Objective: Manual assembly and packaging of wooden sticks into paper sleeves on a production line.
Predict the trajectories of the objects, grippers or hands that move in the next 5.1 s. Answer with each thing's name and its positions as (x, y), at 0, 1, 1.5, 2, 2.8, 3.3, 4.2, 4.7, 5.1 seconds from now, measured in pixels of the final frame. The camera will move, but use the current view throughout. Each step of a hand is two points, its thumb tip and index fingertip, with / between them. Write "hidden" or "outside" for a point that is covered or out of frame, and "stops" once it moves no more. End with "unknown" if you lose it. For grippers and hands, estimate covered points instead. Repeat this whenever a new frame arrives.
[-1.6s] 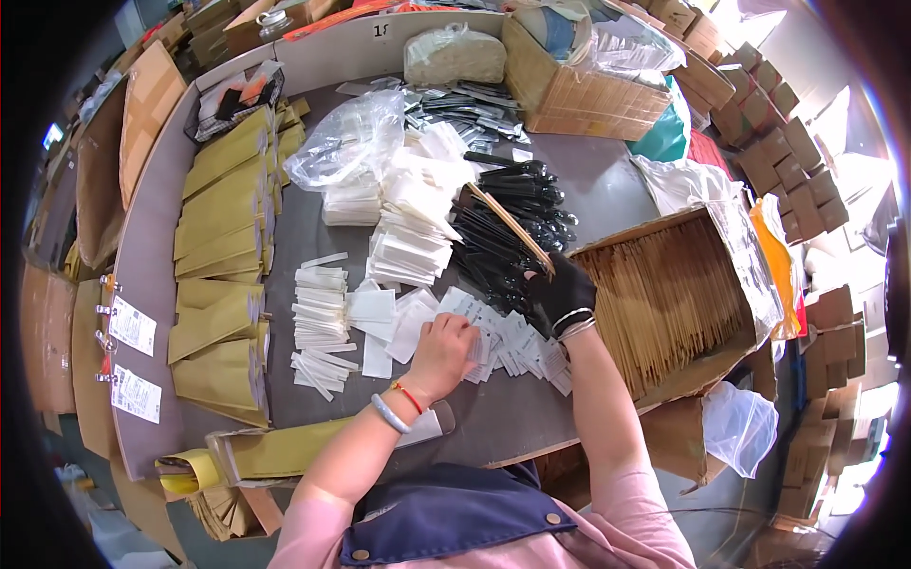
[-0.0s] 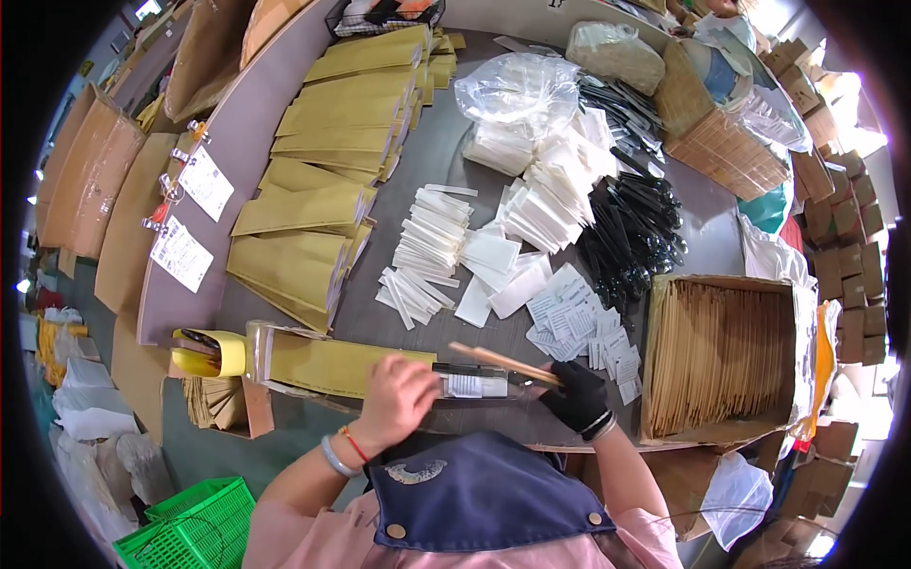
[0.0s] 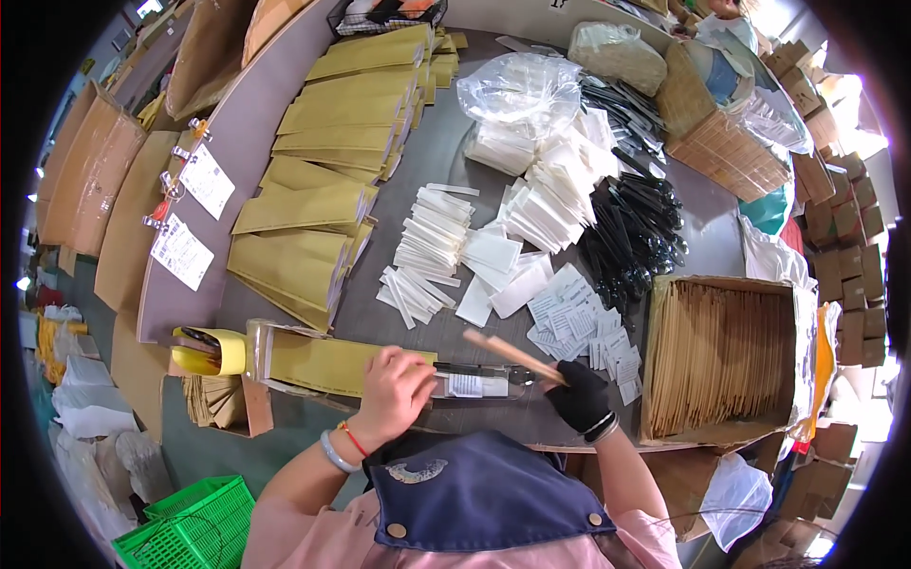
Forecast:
curved metal guide scoop: (491, 387) (491, 387) (491, 387) (491, 387) (482, 376) (500, 369) (520, 364) (500, 393) (513, 385)
kraft paper sleeve: (342, 366) (350, 367) (352, 367) (348, 367) (348, 367) (383, 370) (306, 198) stops
pair of wooden chopsticks: (515, 357) (508, 367) (505, 370) (488, 372) (474, 381) (489, 384) hidden hidden hidden
folded white napkin: (490, 387) (490, 387) (490, 387) (490, 387) (471, 385) (483, 370) hidden hidden hidden
left hand: (435, 392)/(437, 378) (436, 374)/(438, 370) (436, 371)/(434, 369) (409, 386)/(406, 381) (413, 403)/(416, 356) (459, 398)/(469, 355) (418, 367)/(403, 327) (437, 381)/(403, 333) (444, 383)/(411, 334)
right hand: (541, 382)/(549, 368) (542, 392)/(549, 373) (539, 394)/(546, 374) (528, 392)/(533, 373) (540, 387)/(524, 368) (508, 386)/(508, 373) (547, 396)/(566, 356) (523, 416)/(531, 373) (543, 416)/(554, 373)

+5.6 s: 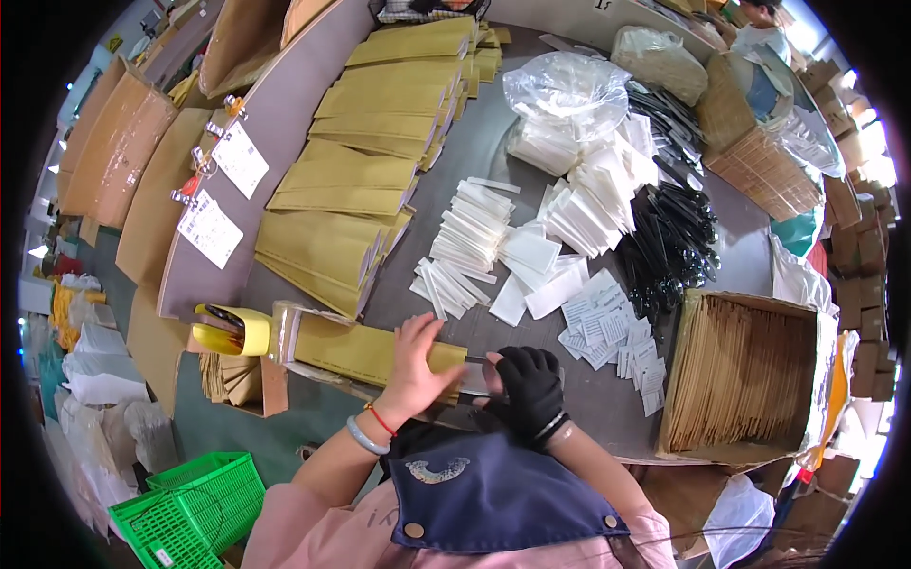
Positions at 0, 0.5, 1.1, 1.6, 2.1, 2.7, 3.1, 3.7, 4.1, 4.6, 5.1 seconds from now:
curved metal guide scoop: (483, 378) (516, 381) (516, 381) (516, 381) (516, 381) (510, 383) (527, 376) (542, 357) (531, 387) (496, 380) (514, 385)
kraft paper sleeve: (367, 353) (367, 353) (367, 353) (367, 353) (367, 353) (369, 357) (398, 362) (350, 289) (314, 237) stops
pair of wooden chopsticks: hidden hidden (758, 355) (660, 251) (679, 291) (510, 389) (516, 385) hidden hidden hidden hidden
wrapped black plastic spoon: hidden hidden hidden hidden (642, 303) (505, 371) (508, 368) hidden hidden hidden hidden
folded white napkin: hidden hidden (548, 329) (527, 384) (527, 384) (504, 383) (511, 374) hidden hidden hidden hidden
small printed sachet: hidden hidden hidden (581, 322) (506, 377) hidden hidden hidden hidden hidden hidden
left hand: (459, 361)/(437, 321) (458, 291)/(453, 291) (527, 346)/(525, 334) (577, 342)/(579, 317) (505, 367)/(508, 356) (454, 404)/(462, 360) (478, 402)/(494, 356) (436, 339)/(451, 331) (457, 378)/(428, 325) (431, 323)/(434, 301) (498, 271)/(494, 266)
right hand: (488, 404)/(502, 358) (705, 395)/(711, 395) (719, 396)/(731, 388) (664, 285)/(674, 288) (648, 338)/(664, 328) (559, 401)/(553, 378) (548, 394)/(547, 381) (560, 398)/(586, 359) (557, 418)/(576, 376) (531, 384)/(548, 348) (697, 399)/(704, 396)

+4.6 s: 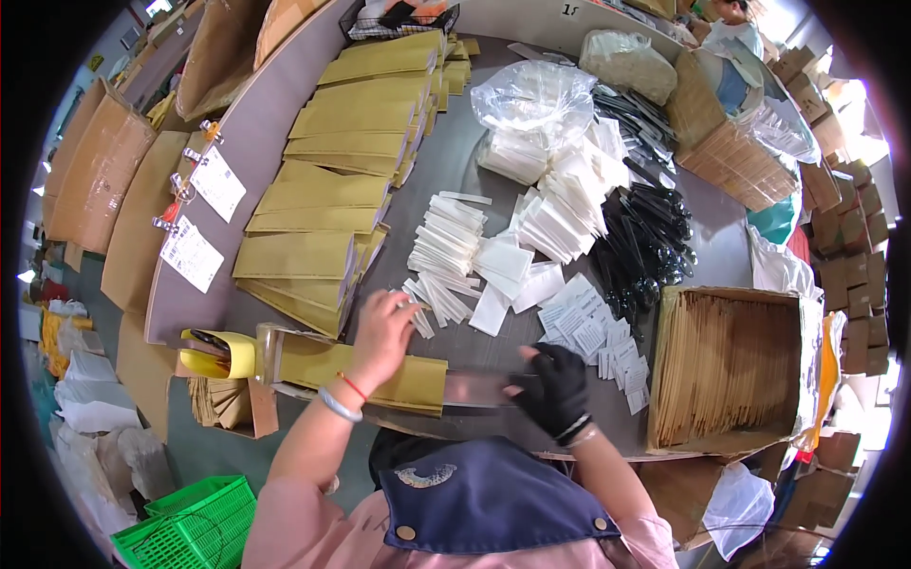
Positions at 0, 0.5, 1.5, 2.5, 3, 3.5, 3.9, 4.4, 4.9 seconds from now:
curved metal guide scoop: (481, 388) (500, 392) (500, 392) (500, 392) (500, 392) (485, 387) (504, 386) (542, 368) (495, 398)
kraft paper sleeve: (342, 370) (342, 370) (342, 370) (342, 370) (342, 370) (380, 374) (389, 375) (301, 237) (310, 216)
pair of wooden chopsticks: hidden hidden (706, 329) (660, 281) (503, 373) (484, 391) (504, 395) (386, 279) hidden
wrapped black plastic spoon: hidden hidden hidden (620, 290) (485, 382) (483, 377) hidden hidden hidden
folded white napkin: hidden (504, 257) (493, 390) (489, 391) (492, 398) hidden hidden hidden hidden
small printed sachet: hidden hidden hidden (498, 372) (479, 395) hidden hidden hidden hidden
left hand: (414, 335)/(415, 314) (476, 281)/(472, 276) (484, 393)/(481, 389) (490, 365)/(487, 358) (452, 424)/(466, 396) (462, 414)/(473, 365) (475, 400)/(491, 378) (372, 306)/(380, 280) (444, 383)/(411, 334)
right hand: (515, 390)/(530, 354) (686, 394)/(694, 391) (697, 375)/(708, 367) (639, 332)/(656, 324) (533, 405)/(543, 378) (511, 400)/(505, 387) (501, 407)/(514, 375) (564, 404)/(591, 366) (509, 422)/(523, 382)

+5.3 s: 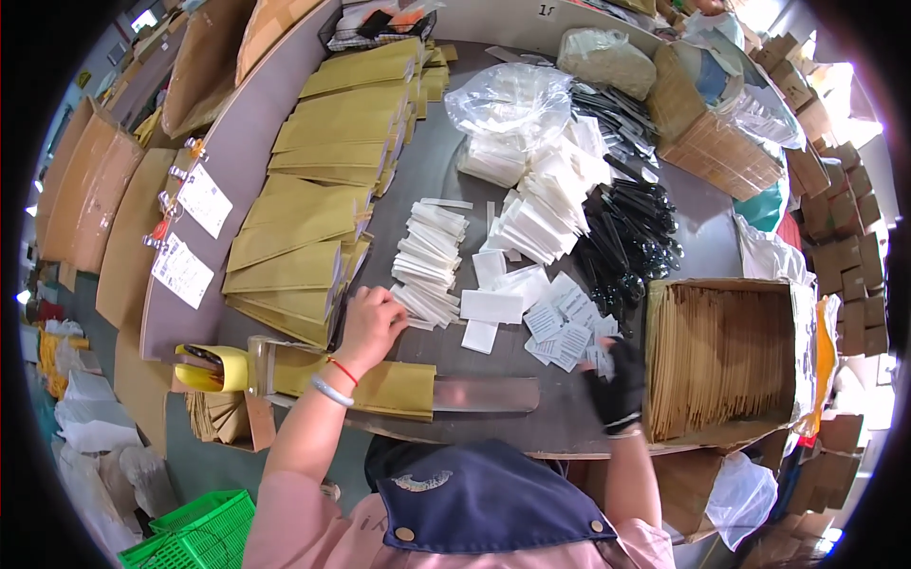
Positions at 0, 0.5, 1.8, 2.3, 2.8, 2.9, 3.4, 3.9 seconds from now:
pair of wooden chopsticks: hidden hidden (621, 243) (639, 248) (643, 298) (632, 315) (488, 385) (479, 400)
wrapped black plastic spoon: hidden hidden hidden hidden (604, 303) (589, 330) (480, 393) hidden
small printed sachet: hidden hidden hidden hidden (548, 324) (522, 361) (471, 404) hidden
left hand: (400, 325)/(402, 314) (489, 268)/(489, 264) (457, 386)/(454, 385) (526, 367)/(524, 339) (539, 336)/(544, 319) (513, 371)/(516, 356) (447, 426)/(460, 405) (455, 418)/(461, 373)
right hand: (589, 370)/(606, 343) (680, 385)/(685, 384) (627, 288)/(644, 281) (636, 299)/(652, 299) (624, 355)/(643, 340) (612, 368)/(629, 351) (525, 408)/(531, 383) (500, 406)/(493, 398)

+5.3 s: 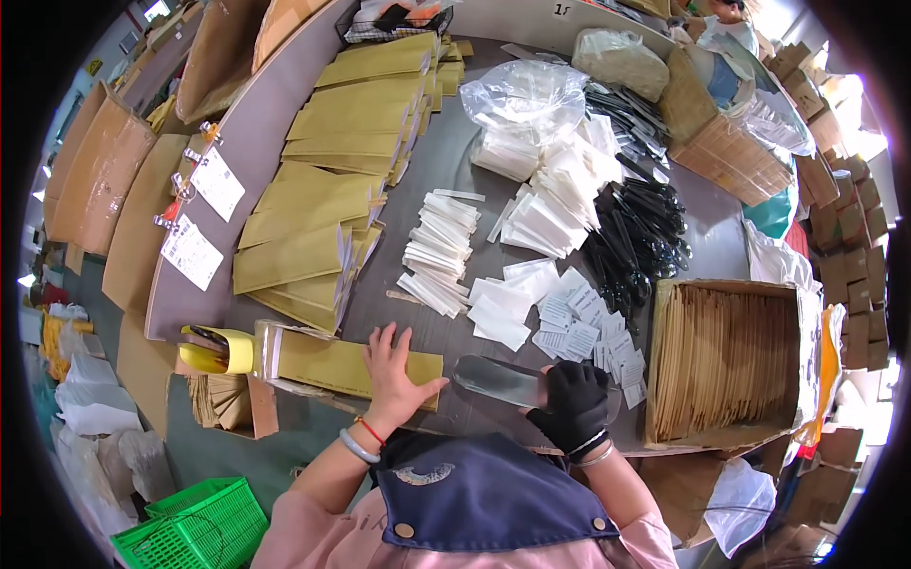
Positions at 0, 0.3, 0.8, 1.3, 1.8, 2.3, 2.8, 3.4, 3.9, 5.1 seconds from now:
curved metal guide scoop: (515, 384) (466, 385) (517, 391) (517, 391) (517, 391) (517, 391) (517, 391) (517, 391) (517, 391) (488, 385)
pair of wooden chopsticks: hidden hidden hidden hidden (736, 372) (633, 245) (647, 261) (569, 354) (565, 366) (484, 390)
wrapped black plastic spoon: hidden hidden hidden hidden hidden hidden (628, 268) (538, 375) (517, 381) (485, 376)
folded white napkin: hidden hidden hidden hidden (512, 303) (516, 390) (519, 384) (519, 384) (516, 392) (481, 387)
small printed sachet: hidden hidden hidden hidden hidden hidden (545, 308) (489, 379) (493, 388) hidden
left hand: (442, 382)/(409, 333) (443, 377)/(413, 327) (423, 316)/(419, 314) (466, 330)/(455, 327) (481, 324)/(487, 311) (484, 396)/(495, 373) (542, 320)/(549, 298) (476, 407)/(488, 389) (482, 412)/(496, 395) (433, 409)/(437, 364)
right hand: (529, 413)/(549, 374) (471, 407)/(485, 368) (653, 380)/(670, 375) (679, 379)/(685, 380) (700, 386)/(702, 384) (634, 287)/(650, 281) (645, 304)/(661, 303) (567, 396)/(581, 374) (560, 407)/(571, 386) (539, 400)/(529, 381)

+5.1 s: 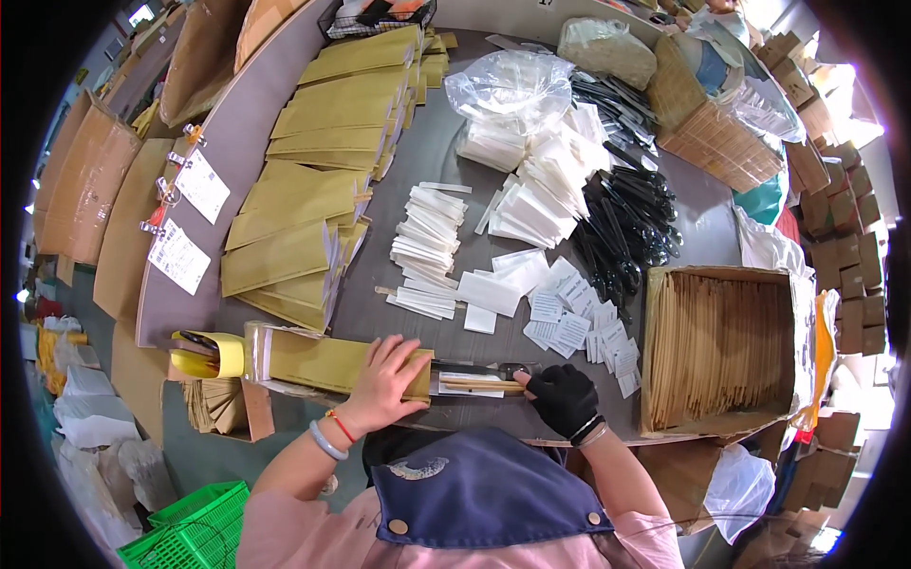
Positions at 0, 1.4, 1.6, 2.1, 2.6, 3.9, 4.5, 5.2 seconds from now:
curved metal guide scoop: (480, 380) (521, 358) (506, 372) (471, 384) (522, 391) stops
kraft paper sleeve: (342, 364) (276, 243) stops
pair of wooden chopsticks: hidden hidden hidden hidden hidden (740, 341) (586, 242) (599, 235)
folded white napkin: hidden hidden hidden hidden hidden (497, 288) (485, 379) (486, 371)
left hand: (425, 405)/(428, 359) (365, 292)/(369, 275) (430, 370)/(401, 321) (436, 374)/(402, 326) (419, 306)/(414, 307) (476, 306)/(471, 296) (490, 367)/(507, 342) (532, 324)/(536, 303)
right hand: (532, 393)/(522, 373) (541, 392)/(565, 353) (526, 404)/(545, 363) (486, 410)/(496, 368) (631, 361)/(650, 350) (691, 360)/(699, 357) (614, 282)/(622, 273) (624, 277)/(632, 270)

